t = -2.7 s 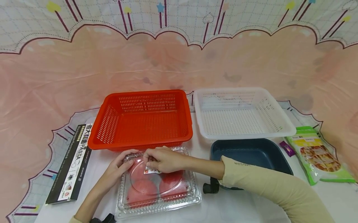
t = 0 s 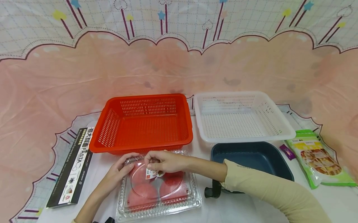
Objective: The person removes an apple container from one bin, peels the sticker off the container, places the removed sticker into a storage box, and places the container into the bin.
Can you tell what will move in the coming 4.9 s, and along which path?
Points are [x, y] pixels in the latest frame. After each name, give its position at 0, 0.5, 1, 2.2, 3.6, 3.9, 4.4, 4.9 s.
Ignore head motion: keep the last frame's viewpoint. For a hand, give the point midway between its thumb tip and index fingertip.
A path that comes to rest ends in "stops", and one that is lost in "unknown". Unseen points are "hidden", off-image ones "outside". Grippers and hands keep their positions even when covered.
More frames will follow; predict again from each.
small white printed sticker: [154, 173] [155, 173] [156, 174] [169, 175] [225, 168] [230, 166] [232, 170] [231, 172]
right hand: [144, 167] [144, 166] [145, 166] [158, 168] [213, 162] [218, 161] [219, 164] [219, 166]

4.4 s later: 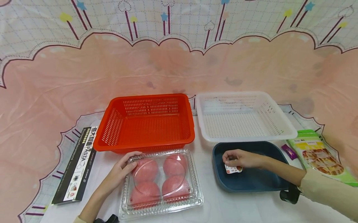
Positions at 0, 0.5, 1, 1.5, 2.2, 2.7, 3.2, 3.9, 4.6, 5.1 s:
right hand: [221, 164] [221, 165] [220, 168] [220, 169] [220, 162] [214, 161] [192, 157] [178, 152] [181, 154] [184, 155]

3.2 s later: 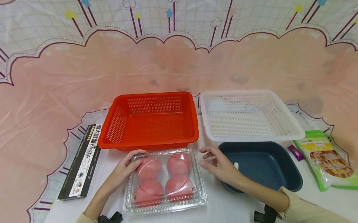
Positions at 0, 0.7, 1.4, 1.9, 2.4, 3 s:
clear plastic container of apples: [164, 180] [164, 180] [168, 183] [168, 185] [169, 186] [167, 181]
left hand: [139, 155] [139, 155] [140, 155] [139, 156] [136, 157] [132, 151]
right hand: [196, 156] [182, 151] [185, 153] [188, 154] [191, 153] [190, 145]

